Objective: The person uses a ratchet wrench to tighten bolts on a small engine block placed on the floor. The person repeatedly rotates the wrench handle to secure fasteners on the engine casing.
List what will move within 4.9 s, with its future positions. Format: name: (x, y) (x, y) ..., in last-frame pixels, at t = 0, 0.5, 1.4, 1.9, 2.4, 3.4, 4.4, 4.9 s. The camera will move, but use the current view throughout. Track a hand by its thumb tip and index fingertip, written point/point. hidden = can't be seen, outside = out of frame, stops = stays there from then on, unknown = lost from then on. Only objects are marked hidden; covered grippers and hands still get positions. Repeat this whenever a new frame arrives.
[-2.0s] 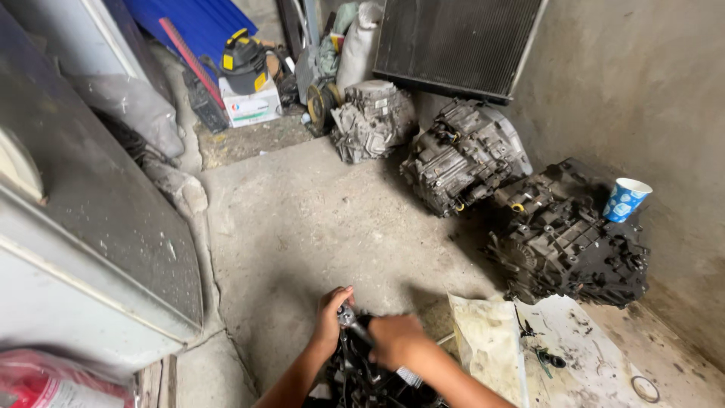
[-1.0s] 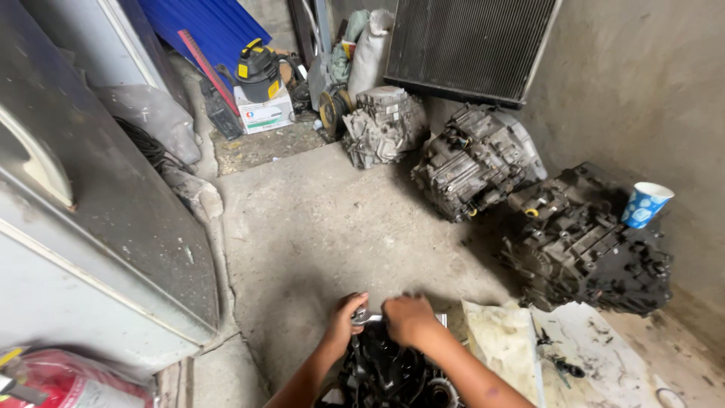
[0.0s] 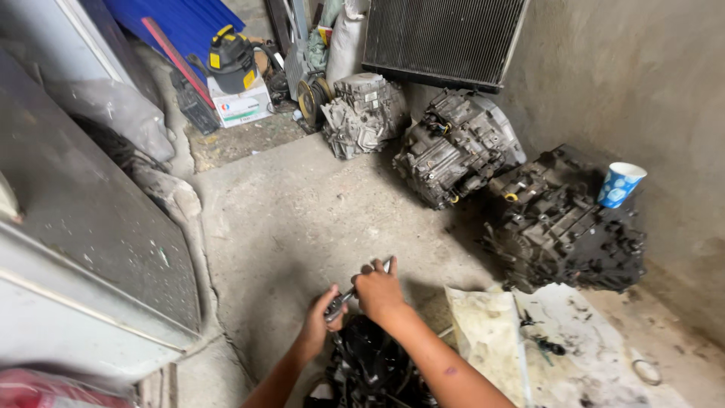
chrome ratchet wrench: (357, 287) (353, 343) (369, 325) (362, 293) (370, 333) (374, 353) (381, 338) (363, 277)
left hand: (332, 284)/(342, 306) (331, 286)/(336, 299) (336, 280)/(342, 297) (337, 290)/(343, 304) (339, 276)/(344, 293) (348, 277)/(356, 300) (340, 287)/(356, 316) (357, 297)/(358, 307)
right hand: (364, 297)/(361, 289) (367, 353)/(367, 350) (377, 348)/(377, 347) (382, 297)/(371, 287) (378, 352)/(380, 345) (382, 368)/(384, 362) (388, 350)/(395, 354) (368, 280)/(358, 278)

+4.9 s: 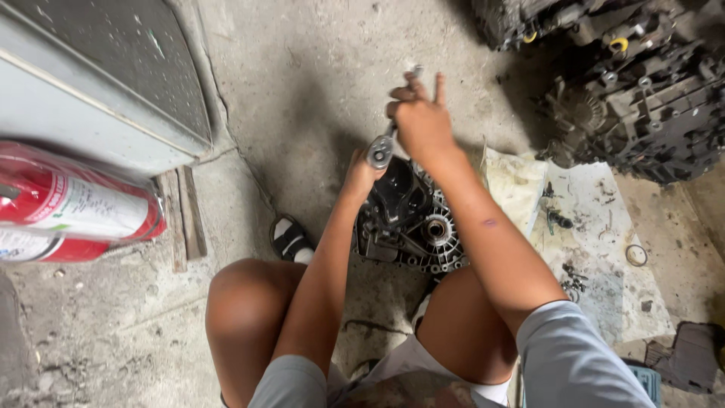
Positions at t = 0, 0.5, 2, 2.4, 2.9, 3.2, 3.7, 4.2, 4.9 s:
chrome ratchet wrench: (394, 120) (388, 194) (479, 165) (453, 152) (455, 151) (437, 117) (445, 120) (459, 125) (449, 138)
left hand: (384, 142)/(381, 152) (357, 130)/(383, 153) (424, 131)/(431, 155) (400, 113)/(405, 137) (402, 117)/(403, 144) (386, 133)/(392, 157) (393, 119)/(403, 135) (411, 129)/(421, 144) (375, 130)/(378, 165)
right hand: (401, 124)/(390, 120) (389, 197)/(400, 205) (468, 174)/(472, 160) (448, 159)/(448, 147) (455, 159)/(452, 144) (451, 129)/(431, 115) (430, 144)/(434, 129) (441, 148)/(442, 129) (451, 134)/(460, 124)

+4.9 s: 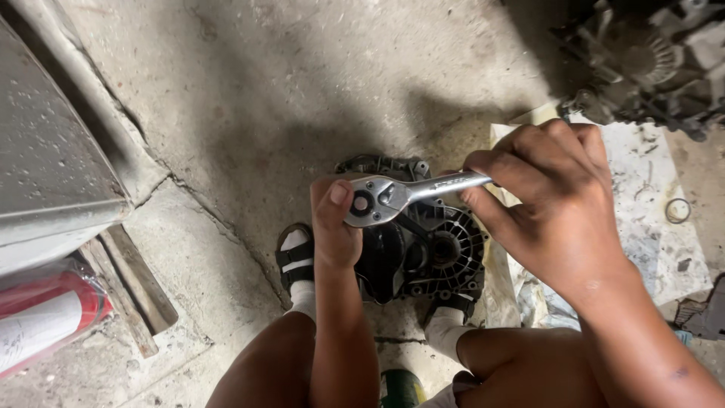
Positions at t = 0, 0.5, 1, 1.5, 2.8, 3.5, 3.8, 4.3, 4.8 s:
chrome ratchet wrench: (453, 184) (437, 186) (387, 113) (364, 188) (349, 129) (363, 167) (350, 124) (376, 158) (352, 199)
left hand: (341, 182)/(355, 214) (333, 190)/(368, 214) (323, 154)/(356, 163) (374, 126)/(350, 133) (339, 144)/(335, 166) (318, 121)/(323, 159) (322, 129)/(326, 156) (339, 109)/(338, 138) (361, 109)/(355, 144)
right hand: (458, 188)/(470, 170) (443, 187)/(447, 169) (402, 120)/(385, 101) (354, 206)/(363, 172) (369, 144)/(353, 118) (367, 194)/(368, 179) (365, 145)/(364, 121) (382, 188)/(376, 166) (354, 208)/(366, 204)

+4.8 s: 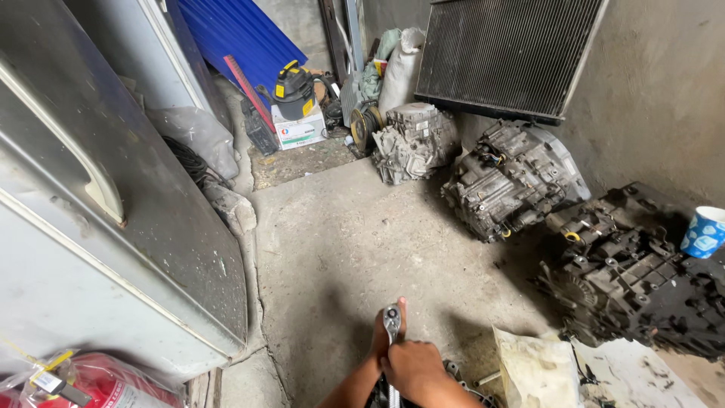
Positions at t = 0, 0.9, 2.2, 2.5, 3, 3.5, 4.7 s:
chrome ratchet wrench: (393, 358) (420, 289) (407, 351) (403, 297) (406, 375) (387, 378) (402, 365)
left hand: (404, 296)/(399, 320) (415, 311)/(414, 318) (393, 298)/(391, 324) (400, 313)/(399, 324) (401, 307)/(397, 335) (396, 304)/(388, 330) (404, 300)/(398, 323)
right hand: (394, 361)/(403, 365) (429, 289)/(418, 282) (408, 357)/(409, 360) (421, 301)/(405, 281) (395, 355)/(409, 362) outside/(411, 398) (394, 366)/(404, 354)

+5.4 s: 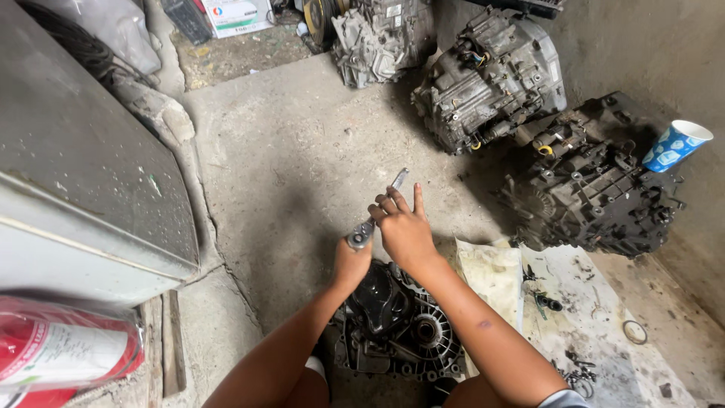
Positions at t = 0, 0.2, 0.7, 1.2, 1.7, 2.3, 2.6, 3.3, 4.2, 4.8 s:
chrome ratchet wrench: (378, 211) (375, 276) (383, 211) (388, 212) (380, 270) (370, 274) (385, 205) (373, 204) (377, 273) (379, 269)
left hand: (370, 233)/(368, 243) (364, 219)/(365, 244) (373, 228)/(376, 231) (371, 227)/(374, 227) (370, 223)/(368, 237) (368, 213)/(365, 234) (382, 224)/(380, 230) (376, 235)/(377, 234) (374, 222)/(368, 231) (367, 224)/(367, 239)
right hand: (391, 224)/(377, 209) (387, 273)/(380, 264) (388, 223)/(380, 211) (389, 224)/(375, 216) (372, 264)/(376, 266) (374, 283)/(379, 282) (399, 211)/(379, 193) (379, 215)/(368, 206) (375, 270)/(378, 265) (369, 261)/(376, 260)

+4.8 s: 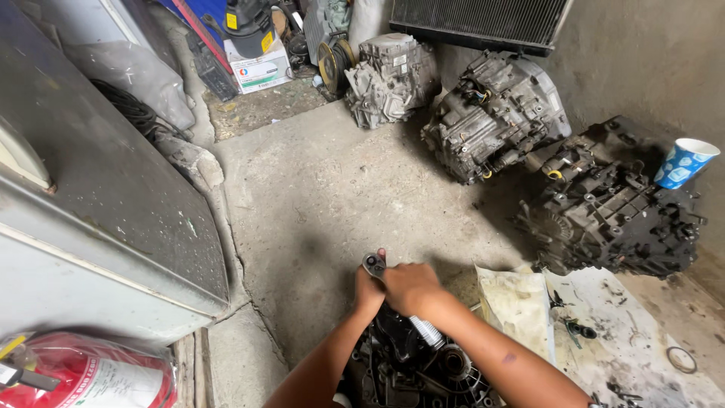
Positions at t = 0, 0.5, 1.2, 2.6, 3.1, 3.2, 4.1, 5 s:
chrome ratchet wrench: (401, 298) (417, 272) (392, 309) (409, 275) (395, 308) (407, 293) (394, 238) (410, 299)
right hand: (391, 289)/(397, 288) (407, 278)/(404, 268) (400, 304)/(398, 299) (402, 284)/(400, 284) (397, 309)/(405, 312) (407, 295)/(411, 298) (400, 251)/(391, 241) (420, 303)/(417, 303)

